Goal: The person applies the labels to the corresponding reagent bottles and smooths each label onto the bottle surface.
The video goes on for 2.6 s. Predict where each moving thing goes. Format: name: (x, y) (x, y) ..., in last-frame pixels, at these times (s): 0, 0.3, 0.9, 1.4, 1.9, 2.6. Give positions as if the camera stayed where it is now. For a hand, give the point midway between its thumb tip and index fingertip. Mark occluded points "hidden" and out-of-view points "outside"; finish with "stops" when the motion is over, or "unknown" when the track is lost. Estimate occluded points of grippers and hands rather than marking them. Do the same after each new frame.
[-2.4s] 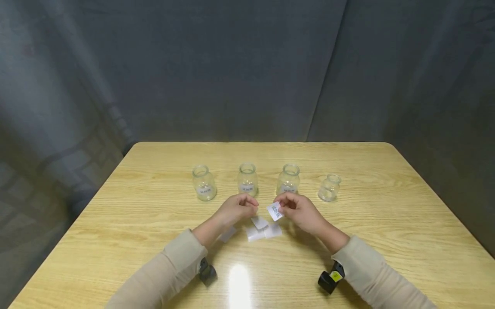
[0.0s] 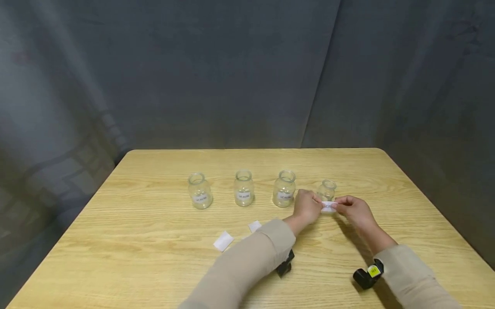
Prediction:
left hand: (328, 207) (329, 205) (327, 204) (322, 201) stops

